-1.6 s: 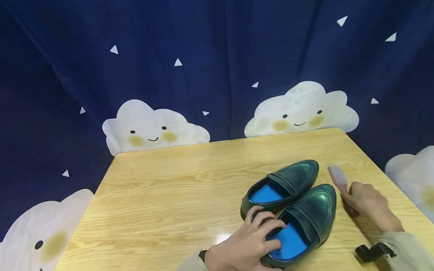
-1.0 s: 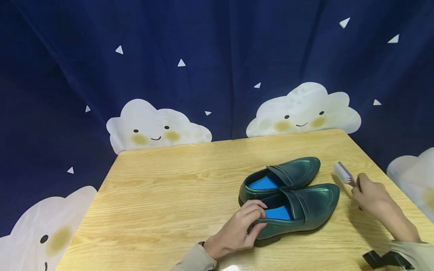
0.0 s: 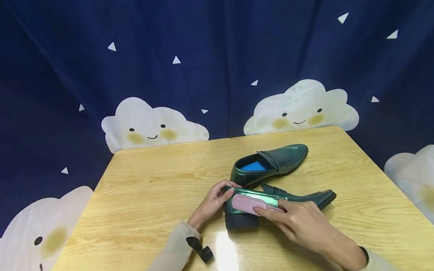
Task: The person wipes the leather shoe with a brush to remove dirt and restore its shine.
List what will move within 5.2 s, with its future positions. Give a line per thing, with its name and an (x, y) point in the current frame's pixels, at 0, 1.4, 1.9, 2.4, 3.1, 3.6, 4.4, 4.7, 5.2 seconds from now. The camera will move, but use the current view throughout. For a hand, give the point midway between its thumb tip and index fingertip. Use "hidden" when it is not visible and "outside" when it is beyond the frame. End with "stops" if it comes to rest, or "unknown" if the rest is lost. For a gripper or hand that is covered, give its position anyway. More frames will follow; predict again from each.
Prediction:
pink shoe brush: (256, 206) (252, 211) (252, 209) (258, 198) (260, 215) (268, 199) (275, 213) (282, 211) (293, 197)
left hand: (238, 191) (240, 207) (240, 206) (239, 206) (239, 206) (240, 206) (242, 205) stops
right hand: (265, 215) (260, 217) (260, 216) (265, 212) (270, 220) (276, 214) (290, 218) (296, 219) (304, 215)

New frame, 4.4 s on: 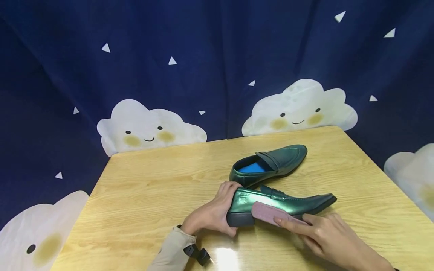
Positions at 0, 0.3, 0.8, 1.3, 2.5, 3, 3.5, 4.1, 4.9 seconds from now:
pink shoe brush: (275, 215) (282, 214) (294, 199) (296, 207) (302, 200) (309, 196) (305, 210) (330, 194) (334, 191)
right hand: (291, 221) (297, 221) (304, 217) (309, 218) (315, 215) (319, 210) (321, 219) (339, 207) (343, 207)

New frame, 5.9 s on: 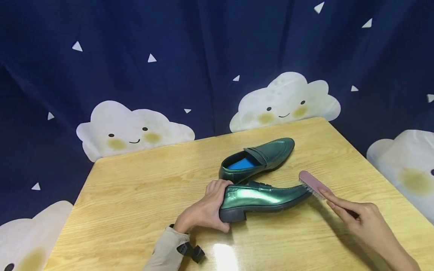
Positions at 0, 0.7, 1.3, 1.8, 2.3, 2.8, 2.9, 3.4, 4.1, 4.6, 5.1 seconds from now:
pink shoe brush: (317, 187) (321, 185) (319, 185) (322, 183) (321, 186) (316, 187) (312, 191) (290, 196) (297, 205) (310, 195) (304, 198)
left hand: (233, 203) (234, 203) (233, 203) (233, 203) (233, 203) (233, 204) (233, 204) (233, 204) (242, 203) (244, 208) (245, 205)
right hand: (330, 200) (334, 199) (330, 197) (333, 198) (331, 199) (326, 204) (323, 207) (305, 209) (311, 215) (319, 209) (316, 209)

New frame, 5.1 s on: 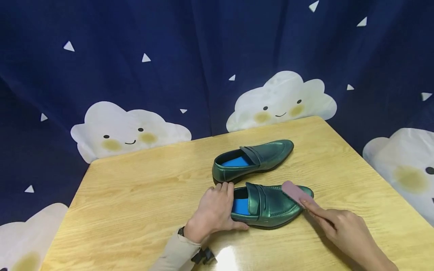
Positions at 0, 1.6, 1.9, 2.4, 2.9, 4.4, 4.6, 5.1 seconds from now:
pink shoe brush: (300, 197) (289, 214) (300, 198) (292, 192) (284, 193) (268, 208) (273, 202) (270, 219)
right hand: (313, 208) (306, 221) (309, 210) (302, 203) (293, 200) (280, 212) (284, 216) (284, 222)

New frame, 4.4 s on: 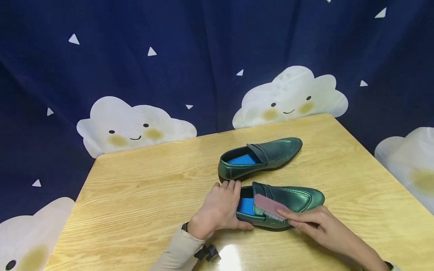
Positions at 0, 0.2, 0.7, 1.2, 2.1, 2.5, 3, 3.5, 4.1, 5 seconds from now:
pink shoe brush: (275, 209) (281, 203) (277, 219) (284, 203) (283, 215) (285, 207) (282, 219) (287, 204) (281, 211) (277, 212)
right hand: (288, 213) (292, 217) (293, 223) (295, 219) (296, 223) (296, 221) (296, 223) (296, 219) (292, 221) (292, 217)

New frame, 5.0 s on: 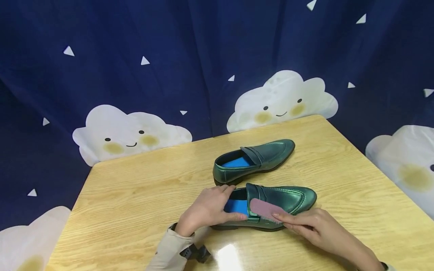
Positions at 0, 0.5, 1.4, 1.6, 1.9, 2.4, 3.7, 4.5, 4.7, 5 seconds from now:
green leather loafer: (264, 205) (263, 208) (274, 196) (272, 198) (271, 208) (278, 215) (276, 204) stops
pink shoe brush: (271, 212) (276, 201) (277, 211) (283, 194) (279, 192) (259, 221) (245, 208) (247, 214) (246, 214) (243, 218)
left hand: (242, 198) (231, 191) (233, 184) (237, 190) (236, 214) (235, 211) (231, 211) stops
right hand: (285, 216) (287, 216) (293, 216) (294, 211) (291, 211) (272, 229) (252, 223) stops

